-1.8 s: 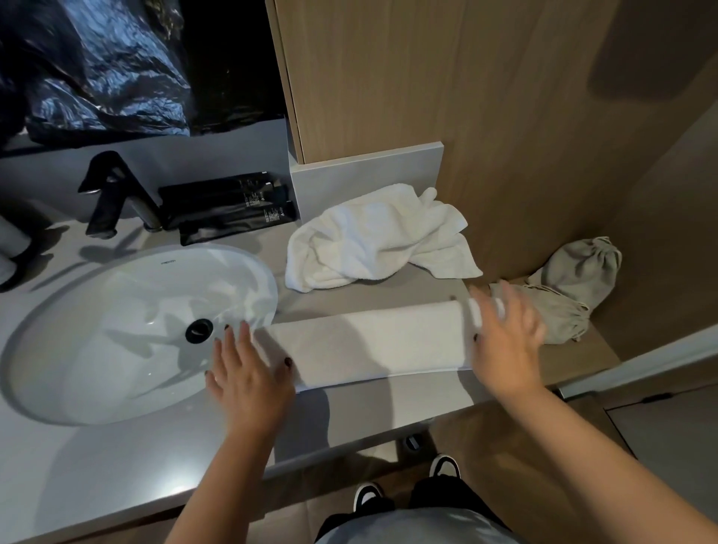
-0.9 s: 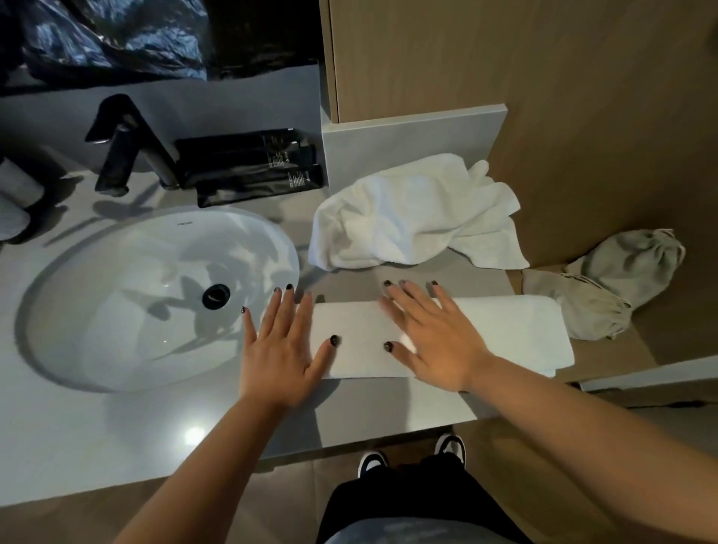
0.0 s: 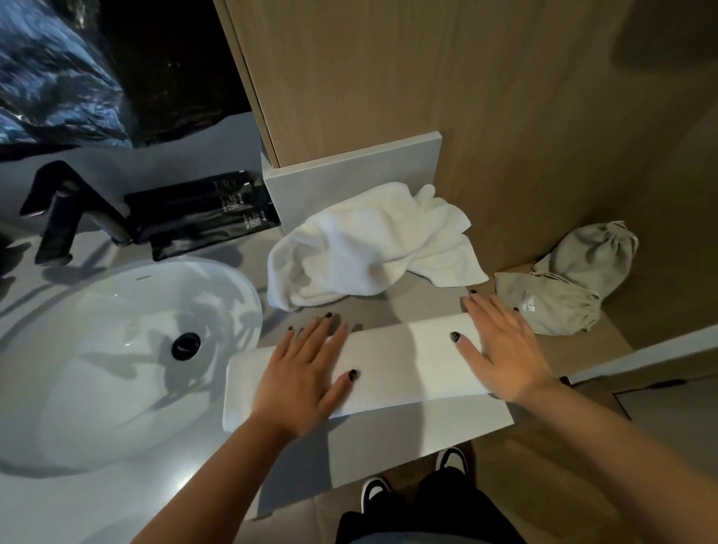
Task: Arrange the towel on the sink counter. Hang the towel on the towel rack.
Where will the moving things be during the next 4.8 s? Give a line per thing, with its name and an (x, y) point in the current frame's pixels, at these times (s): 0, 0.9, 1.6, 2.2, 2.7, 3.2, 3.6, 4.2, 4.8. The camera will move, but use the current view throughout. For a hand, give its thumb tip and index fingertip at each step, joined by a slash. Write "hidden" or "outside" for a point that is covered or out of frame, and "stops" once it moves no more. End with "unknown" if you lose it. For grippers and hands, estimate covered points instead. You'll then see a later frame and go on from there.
narrow white terry towel: (376, 369) (378, 366) (400, 383) (693, 389) hidden hidden hidden hidden hidden
left hand: (349, 371)/(343, 322) (289, 361)/(279, 335) (423, 373)/(407, 332) (702, 249)/(716, 240) unknown
right hand: (459, 332)/(465, 297) (462, 330)/(484, 303) (514, 366)/(518, 337) outside unknown

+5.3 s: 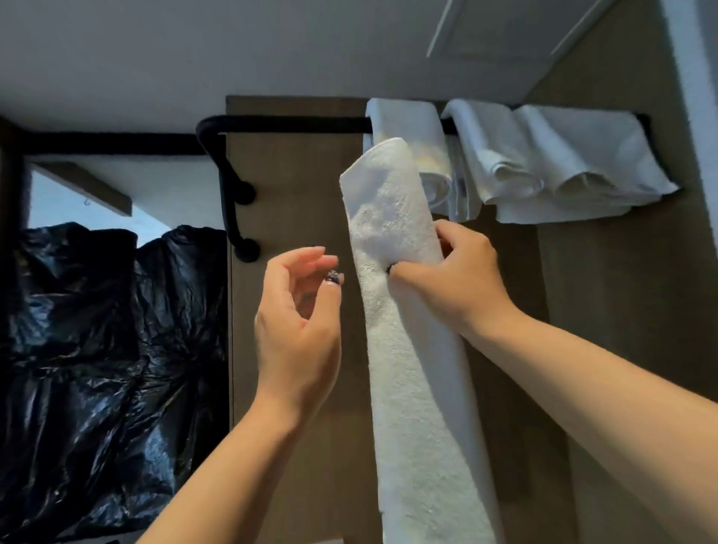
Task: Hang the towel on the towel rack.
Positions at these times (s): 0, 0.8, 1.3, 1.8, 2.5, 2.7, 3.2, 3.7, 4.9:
narrow white terry towel: (423, 387) (308, 267) (323, 145) (317, 165) (312, 174) (312, 173) (336, 157) (380, 167) (366, 183)
left hand: (330, 279)/(324, 252) (268, 165)/(280, 156) (281, 79)/(275, 86) (311, 170)/(286, 144) (314, 182)/(293, 162) (303, 171)/(303, 155) (316, 143)/(311, 139) (368, 144)/(358, 137) unknown
right hand: (390, 264)/(403, 251) (318, 135)/(319, 115) (323, 76)/(335, 68) (309, 95)/(296, 77) (273, 94)/(293, 106) (277, 114)/(287, 122) (355, 96)/(357, 103) (391, 94)/(401, 120) (337, 167)/(348, 108)

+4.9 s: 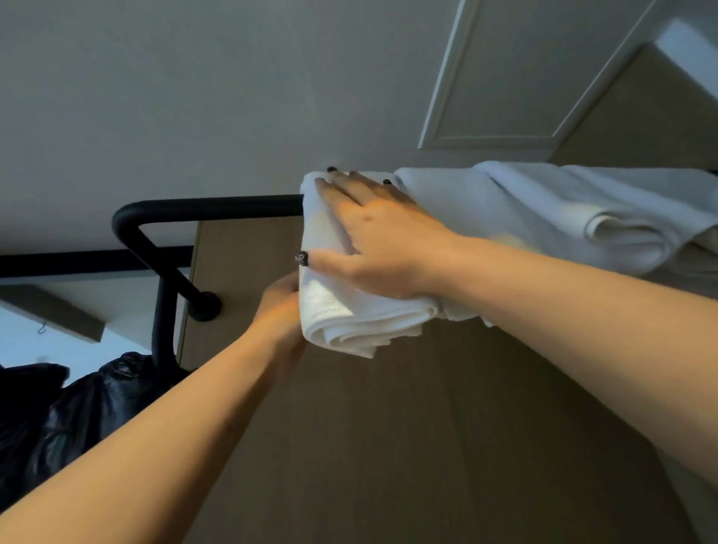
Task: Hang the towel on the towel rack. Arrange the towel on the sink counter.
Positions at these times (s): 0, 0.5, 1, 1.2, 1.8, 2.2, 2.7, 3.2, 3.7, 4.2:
narrow white terry towel: (353, 275) (336, 246) (371, 240) (377, 249) (368, 259) (359, 257) (345, 241) (344, 251) (344, 251) hidden
right hand: (302, 251)/(320, 174) (382, 265)/(327, 216) (380, 145)/(354, 138) (316, 153)/(331, 165) (278, 175)/(326, 184) (303, 184)/(318, 168) (337, 278)/(335, 225) outside/(206, 373) outside outside

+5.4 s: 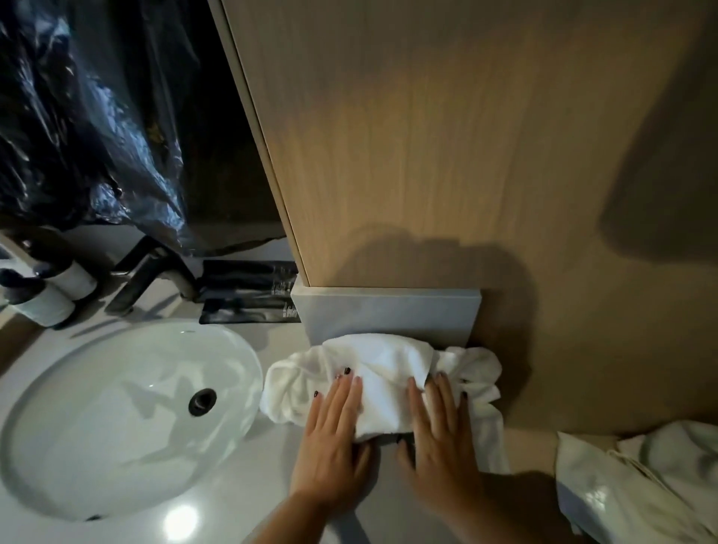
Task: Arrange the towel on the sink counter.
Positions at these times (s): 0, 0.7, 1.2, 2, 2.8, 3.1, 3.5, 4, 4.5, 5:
wide white towel: (384, 384) (381, 401) (378, 457) outside hidden hidden hidden hidden outside outside
left hand: (373, 441)/(358, 380) (363, 435)/(353, 383) (358, 495)/(355, 469) (353, 484)/(364, 526) outside unknown
right hand: (404, 440)/(414, 382) (400, 430)/(408, 410) (401, 505)/(403, 487) outside/(589, 436) unknown

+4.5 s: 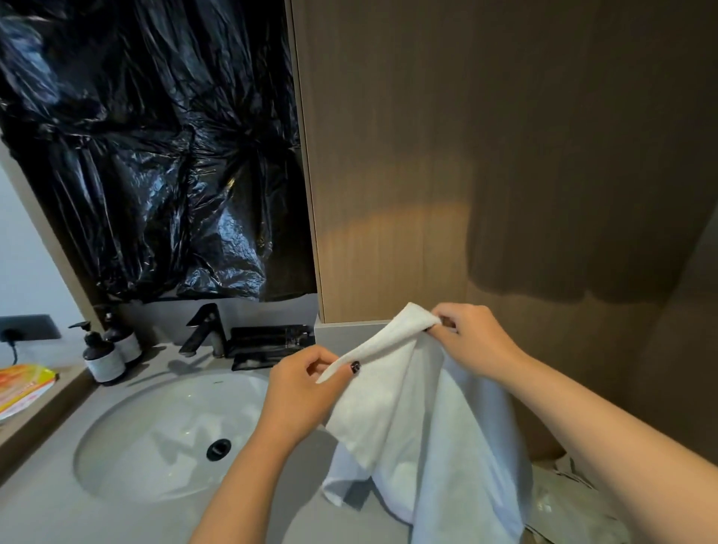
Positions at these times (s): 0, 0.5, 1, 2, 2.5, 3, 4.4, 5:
wide white towel: (432, 426) (427, 416) (418, 445) (429, 448) (416, 433) (417, 441) (490, 429) (573, 416)
left hand: (353, 366)/(346, 374) (311, 327)/(312, 333) (399, 362)/(404, 347) (352, 336)/(350, 341) (386, 309)/(391, 299) (400, 322)/(412, 298) (461, 339)/(437, 340) (480, 421)/(424, 430)
right hand: (425, 324)/(432, 338) (443, 332)/(446, 327) (412, 341)/(416, 333) (480, 318)/(464, 328) (438, 325)/(431, 326) (416, 320)/(405, 309) (462, 253)/(474, 258) (593, 221)/(600, 229)

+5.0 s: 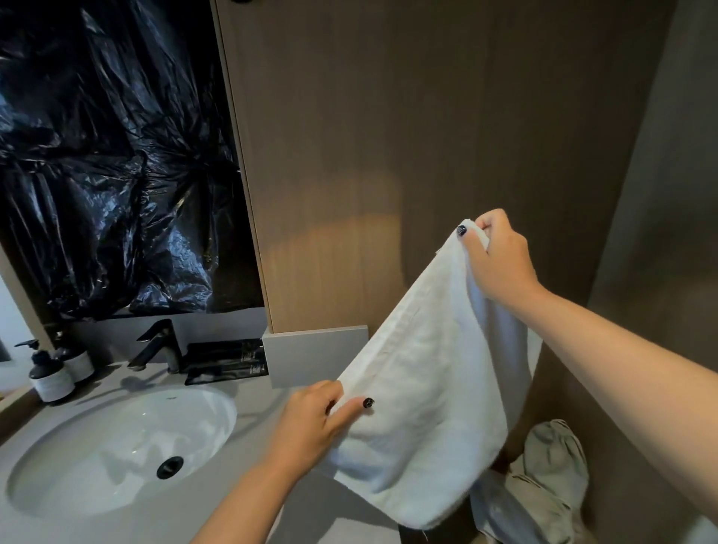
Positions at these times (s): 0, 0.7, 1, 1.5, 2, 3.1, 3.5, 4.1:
wide white towel: (432, 387) (318, 543) outside outside outside (300, 467) (297, 463) (291, 465)
left hand: (367, 400)/(328, 415) (181, 434)/(181, 472) (44, 469)/(13, 534) outside (128, 487)/(109, 512) (253, 410)/(236, 389) (280, 425)/(279, 397) (301, 437)/(306, 415)
right hand: (465, 228)/(474, 235) (488, 340)/(488, 337) (439, 417)/(435, 392) (412, 513)/(402, 498) (412, 477)/(405, 473) (345, 398)/(353, 371) (300, 426)/(306, 407) (375, 427)/(369, 414)

